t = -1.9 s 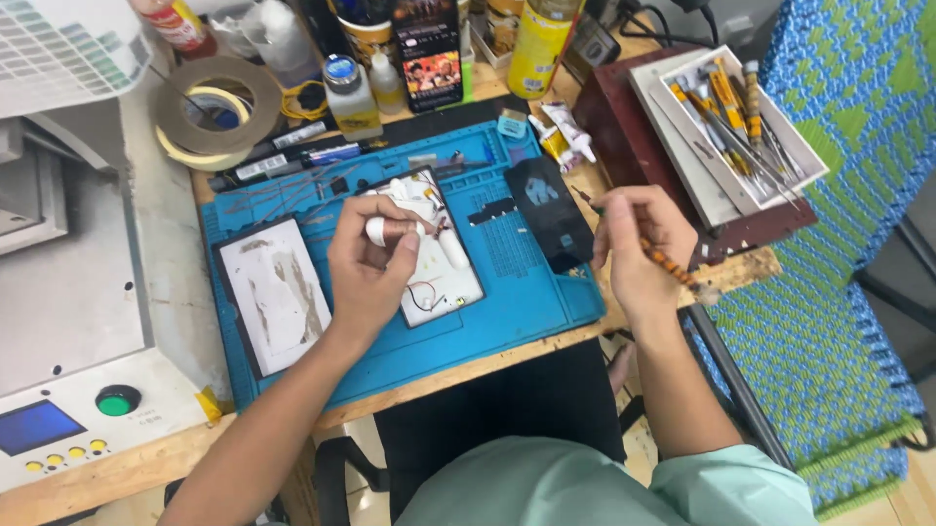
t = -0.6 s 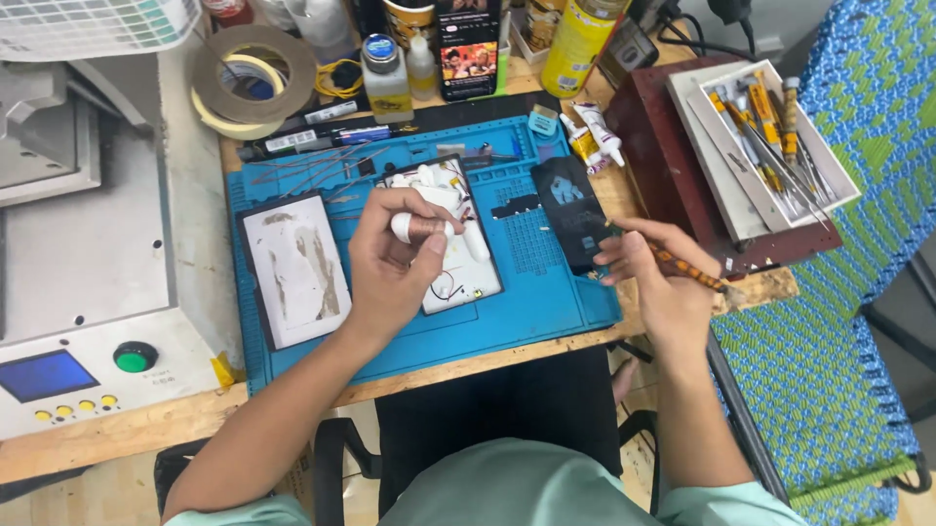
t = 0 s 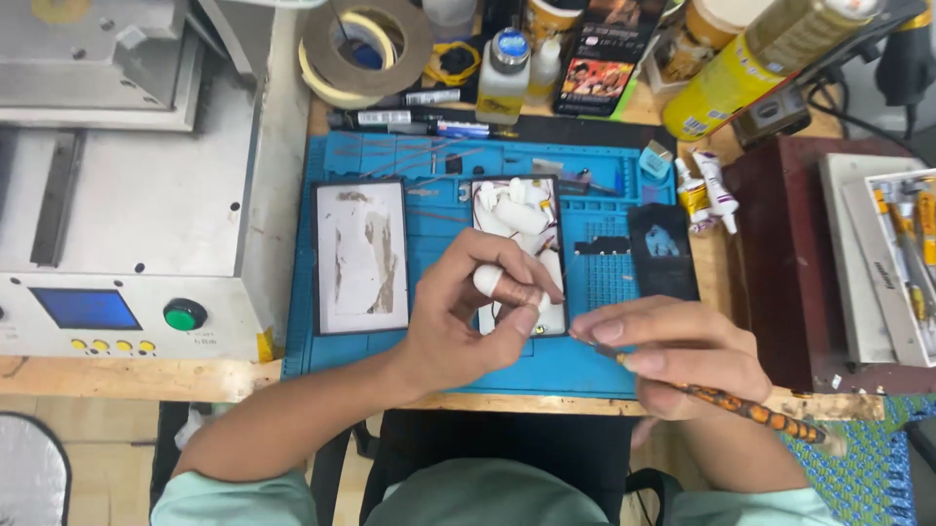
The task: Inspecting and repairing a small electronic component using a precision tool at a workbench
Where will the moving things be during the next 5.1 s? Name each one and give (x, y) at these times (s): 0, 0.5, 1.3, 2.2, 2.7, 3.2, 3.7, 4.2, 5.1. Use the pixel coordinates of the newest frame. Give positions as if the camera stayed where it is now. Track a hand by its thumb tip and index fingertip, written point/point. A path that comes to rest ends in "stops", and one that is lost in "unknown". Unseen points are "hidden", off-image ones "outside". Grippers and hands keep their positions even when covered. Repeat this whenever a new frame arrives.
small white component wrapped in copper wire: (510, 291) (516, 316) (517, 316) (514, 315) (512, 314) (511, 313) (509, 313) (508, 312) (510, 302)
precision knife with orange and black patterned handle: (717, 397) (678, 412) (673, 418) (677, 415) (675, 415) (674, 413) (674, 413) (670, 412) (679, 399)
left hand: (534, 306)/(523, 283) (547, 344)/(525, 301) (548, 346)/(529, 303) (546, 343)/(528, 303) (542, 337)/(526, 301) (540, 336)/(526, 302) (541, 336)/(527, 302) (539, 338)/(526, 306) (539, 322)/(525, 295)
right hand: (663, 399)/(641, 363) (631, 418)/(616, 376) (623, 422)/(611, 379) (623, 418)/(605, 374) (613, 407)/(600, 369) (614, 410)/(600, 363) (609, 403)/(595, 360) (610, 406)/(594, 367) (610, 377)/(598, 345)

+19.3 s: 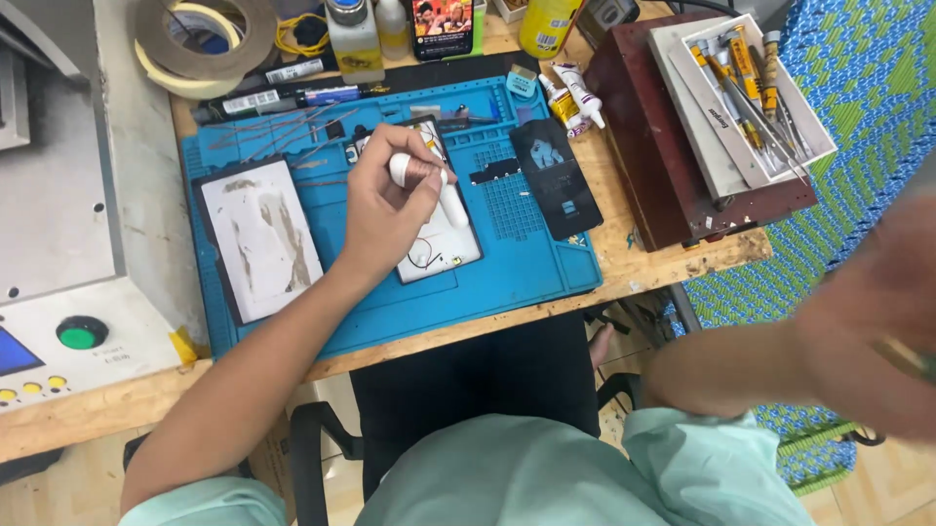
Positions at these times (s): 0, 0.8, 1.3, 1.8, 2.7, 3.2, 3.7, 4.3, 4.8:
small white component wrapped in copper wire: (418, 172) (418, 168) (403, 152) (404, 156) (399, 159) (384, 168) (392, 192) (394, 198) (399, 199)
precision knife with orange and black patterned handle: (907, 359) (632, 241) (623, 242) (623, 238) (623, 240) (609, 173) (559, 240) (544, 254) (552, 262)
left hand: (438, 169)/(430, 162) (439, 166)/(425, 151) (421, 160)/(409, 142) (420, 154)/(401, 150) (413, 164)/(395, 159) (409, 177)/(392, 160) (425, 207)/(398, 177) (426, 214)/(399, 183) (429, 215)/(404, 184)
right hand: outside/(911, 310) (590, 209)/(584, 218) (583, 209)/(580, 212) (586, 205)/(584, 212) (600, 213)/(593, 217) (560, 186)/(548, 167) (516, 260)/(503, 236) (513, 277)/(497, 245) (520, 288)/(499, 248)

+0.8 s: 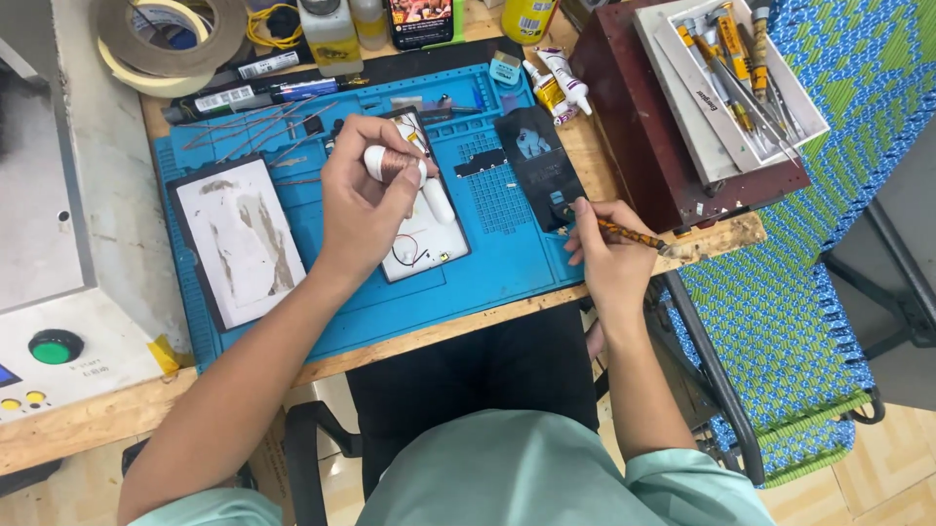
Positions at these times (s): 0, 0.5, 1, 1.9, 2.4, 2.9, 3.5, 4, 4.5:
small white component wrapped in copper wire: (395, 165) (378, 149) (380, 152) (376, 156) (355, 167) (363, 193) (366, 200) stops
precision knife with orange and black patterned handle: (622, 232) (612, 233) (612, 230) (613, 231) (591, 166) (541, 238) (526, 253) (535, 261) (537, 262)
left hand: (416, 162)/(402, 147) (397, 156)/(384, 138) (397, 150)/(378, 146) (390, 161)/(371, 156) (382, 177)/(362, 159) (399, 208)/(368, 178) (401, 216)/(370, 184) stops
right hand: (579, 201)/(572, 210) (571, 201)/(568, 204) (574, 197)/(572, 204) (589, 204)/(582, 208) (539, 182)/(527, 162) (499, 260)/(483, 235) (496, 278)/(478, 245) (504, 288)/(480, 248) (506, 287)/(484, 249)

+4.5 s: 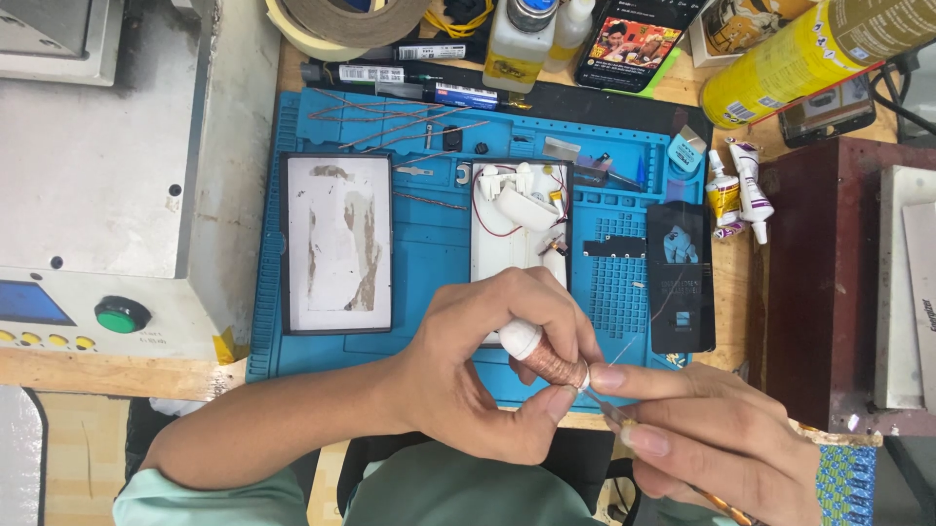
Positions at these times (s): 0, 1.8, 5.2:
small white component wrapped in copper wire: (544, 358) outside outside
precision knife with orange and black patterned handle: (702, 492) outside outside
left hand: (575, 390)/(566, 352) outside/(495, 517) outside
right hand: (637, 477)/(639, 441) outside outside

